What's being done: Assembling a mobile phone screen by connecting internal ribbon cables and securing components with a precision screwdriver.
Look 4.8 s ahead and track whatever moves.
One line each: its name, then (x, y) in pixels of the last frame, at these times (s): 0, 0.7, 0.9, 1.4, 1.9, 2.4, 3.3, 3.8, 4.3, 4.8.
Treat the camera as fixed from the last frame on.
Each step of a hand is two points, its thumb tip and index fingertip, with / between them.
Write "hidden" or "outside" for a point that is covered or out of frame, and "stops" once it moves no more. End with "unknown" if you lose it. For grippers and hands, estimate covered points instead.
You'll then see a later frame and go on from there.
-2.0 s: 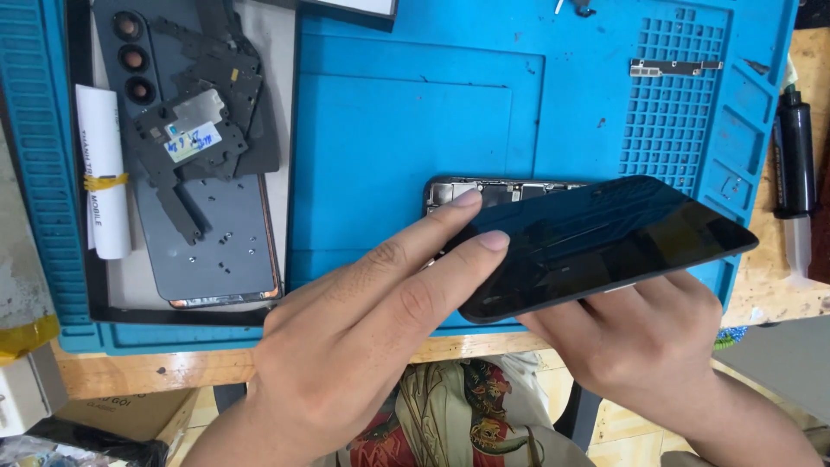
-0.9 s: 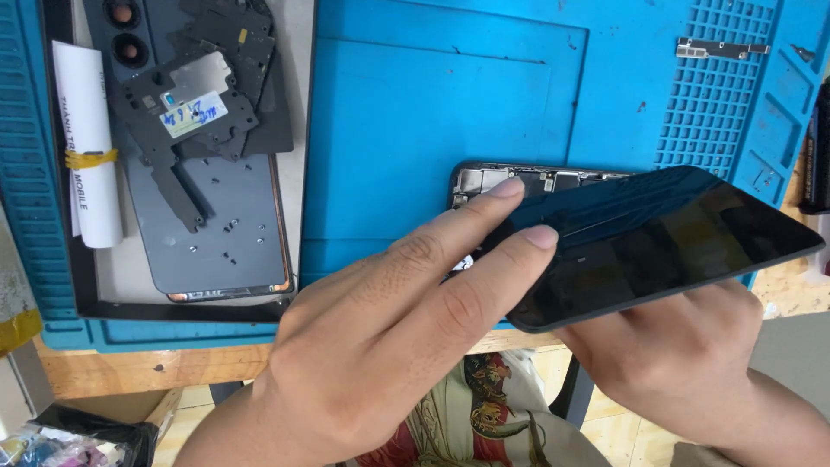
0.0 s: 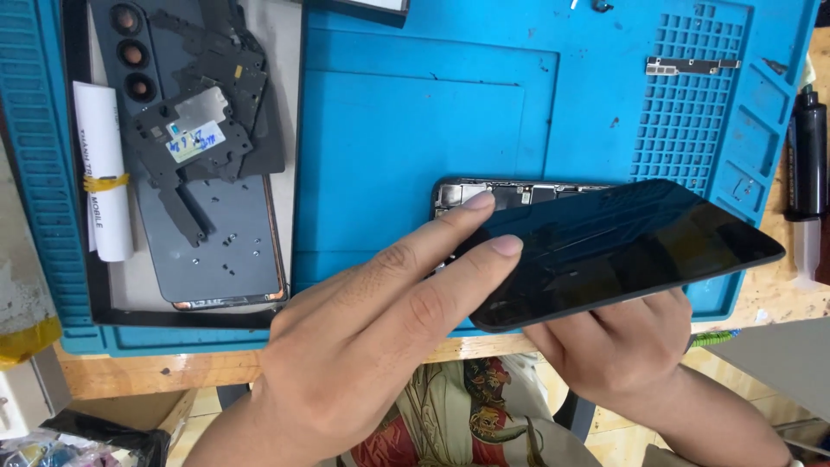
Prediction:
black phone screen panel: (607, 252) (617, 246) (622, 243) (677, 252) (708, 297) (711, 234) (671, 233) (662, 232) (673, 229) (680, 229)
left hand: (468, 308)/(500, 259) (474, 302)/(505, 254) (474, 296)/(511, 247) (495, 285)/(550, 241) (558, 315)/(650, 296) (571, 335)/(565, 321) (610, 301)/(566, 253) (625, 304)/(572, 257) (611, 286)/(565, 259) (658, 314)/(576, 264)
right hand: (508, 301)/(528, 269) (512, 284)/(521, 254) (509, 290)/(521, 253) (542, 303)/(544, 268) (805, 326)/(720, 253) (800, 270)/(757, 212) (717, 247)/(722, 209) (711, 247)/(713, 205) (718, 251)/(716, 202) (732, 238)/(715, 203)

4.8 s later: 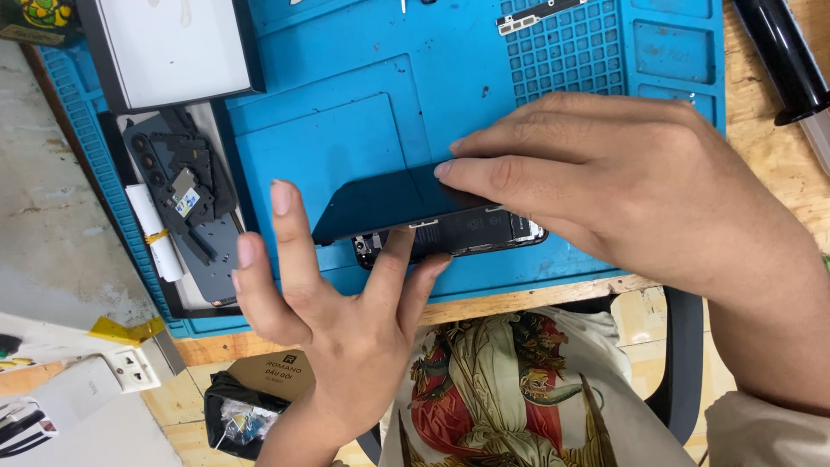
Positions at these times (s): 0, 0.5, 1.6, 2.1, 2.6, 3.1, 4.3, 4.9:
black phone screen panel: (428, 198) (430, 201) (431, 204) (428, 201) (422, 203) (408, 202) (405, 171) (404, 169)
left hand: (456, 272)/(411, 238) (431, 274)/(408, 235) (430, 269)/(406, 239) (421, 270)/(410, 231) (417, 271)/(409, 228) (396, 253)/(362, 137) (352, 214)/(363, 148) (330, 215)/(359, 146)
right hand: (497, 193)/(453, 169) (497, 200)/(452, 178) (506, 206)/(453, 177) (503, 204)/(449, 173) (489, 212)/(442, 178) (466, 218)/(427, 177) (445, 246)/(441, 225) (444, 246)/(435, 229)

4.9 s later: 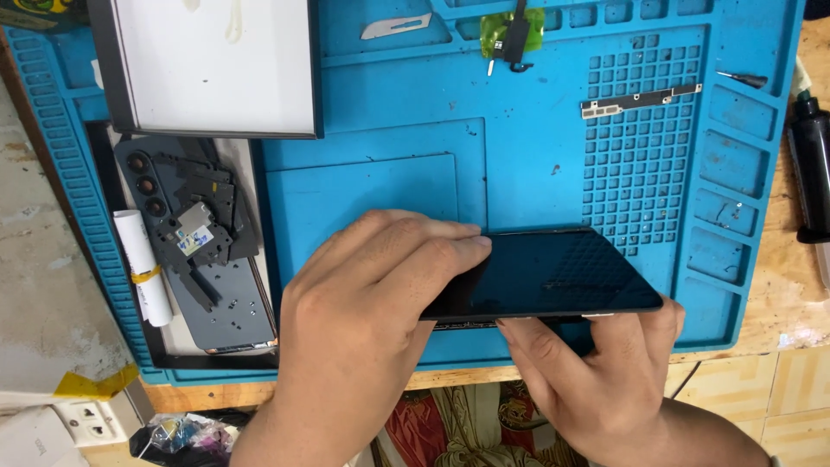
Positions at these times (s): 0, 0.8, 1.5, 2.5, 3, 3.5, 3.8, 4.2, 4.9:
black phone screen panel: (519, 274) (518, 279) (512, 277) (513, 284) (518, 287) (519, 289) (516, 290) (509, 288) (497, 281)
left hand: (411, 300)/(477, 247) (445, 276)/(476, 250) (437, 264)/(473, 253) (464, 276)/(478, 258) (459, 276)/(479, 261) (457, 274)/(479, 262) (456, 274)/(477, 263) (457, 279)/(471, 262) (443, 272)/(456, 258)

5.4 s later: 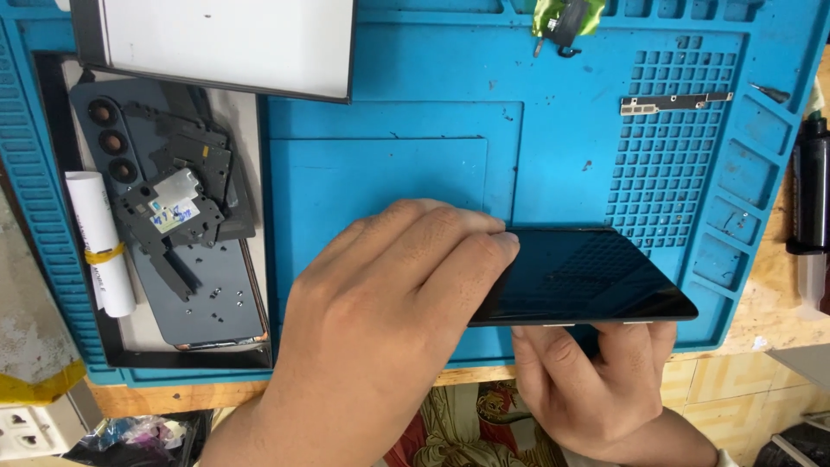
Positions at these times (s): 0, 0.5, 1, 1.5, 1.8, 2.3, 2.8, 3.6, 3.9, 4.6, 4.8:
black phone screen panel: (547, 276) (535, 277) (528, 281) (527, 283) (525, 283) (533, 280) (526, 283) (522, 282) (526, 280) (535, 280) (533, 279)
left hand: (483, 265)/(502, 254) (476, 252)/(490, 265) (452, 249)/(471, 279) (435, 254)/(463, 286) (441, 272)/(470, 286) (484, 278)/(494, 266) (470, 276)/(478, 276) (462, 272)/(472, 277) (465, 278)/(478, 272) (463, 279)/(493, 260) (463, 278)/(487, 264)
right hand: (524, 323)/(521, 305) (520, 312)/(516, 300) (528, 303)/(515, 296) (524, 305)/(513, 294) (530, 300)/(514, 295) (544, 330)/(538, 318) (527, 313)/(518, 300) (517, 317)/(504, 303) (522, 319)/(515, 301) (534, 312)/(527, 303) (529, 308)/(522, 295)

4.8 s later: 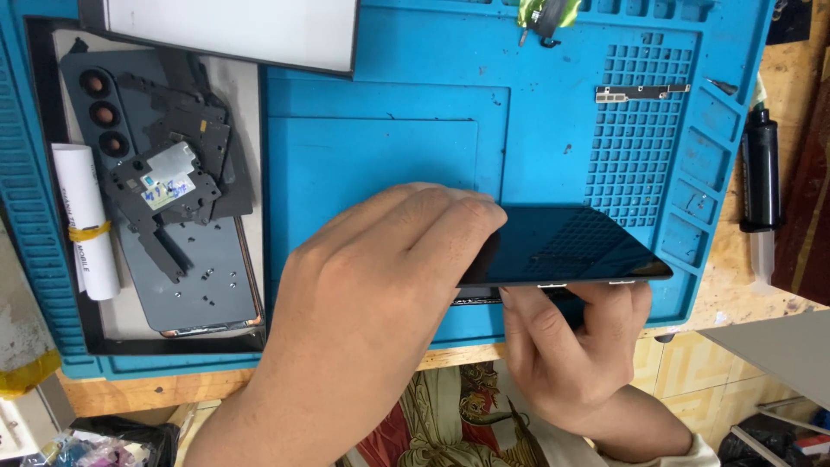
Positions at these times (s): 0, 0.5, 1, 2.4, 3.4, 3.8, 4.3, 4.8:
black phone screen panel: (524, 244) (520, 245) (516, 247) (516, 247) (529, 257) (555, 310) (517, 308) (501, 263)
left hand: (459, 249)/(483, 230) (450, 244)/(473, 236) (445, 245)/(467, 245) (442, 256)/(471, 245) (468, 313)/(502, 244) (506, 330)/(531, 286) outside (366, 421)/(406, 395)
right hand: (514, 287)/(508, 274) (513, 284)/(504, 269) (512, 285)/(509, 268) (521, 293)/(511, 281) (528, 307)/(512, 287) (672, 392)/(657, 247) (611, 375)/(557, 299) (574, 352)/(550, 256)

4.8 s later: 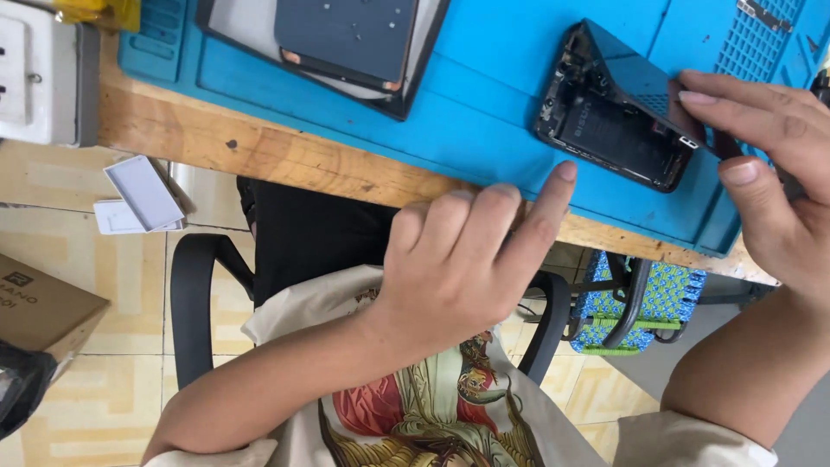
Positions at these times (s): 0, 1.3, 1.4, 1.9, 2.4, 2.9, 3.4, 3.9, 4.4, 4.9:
black phone screen panel: (648, 93) (642, 81) (643, 80) (636, 88) (632, 84) (634, 83) (639, 77) (673, 92) (694, 102) (634, 96)
left hand: (511, 197)/(566, 171) (563, 191)/(565, 135) (574, 192)/(574, 125) (599, 182)/(583, 87) (587, 179)/(567, 91) (581, 172)/(558, 82) (592, 166)/(563, 77) (623, 183)/(591, 104) (629, 188)/(606, 117) (596, 189)/(567, 102)
right hand: (726, 167)/(693, 98) (709, 161)/(684, 100) (707, 165)/(682, 102) (701, 163)/(678, 104) (693, 164)/(673, 107) (690, 160)/(673, 102) (689, 156)/(674, 94) (724, 166)/(706, 98) (731, 177)/(725, 103) (696, 168)/(671, 103)

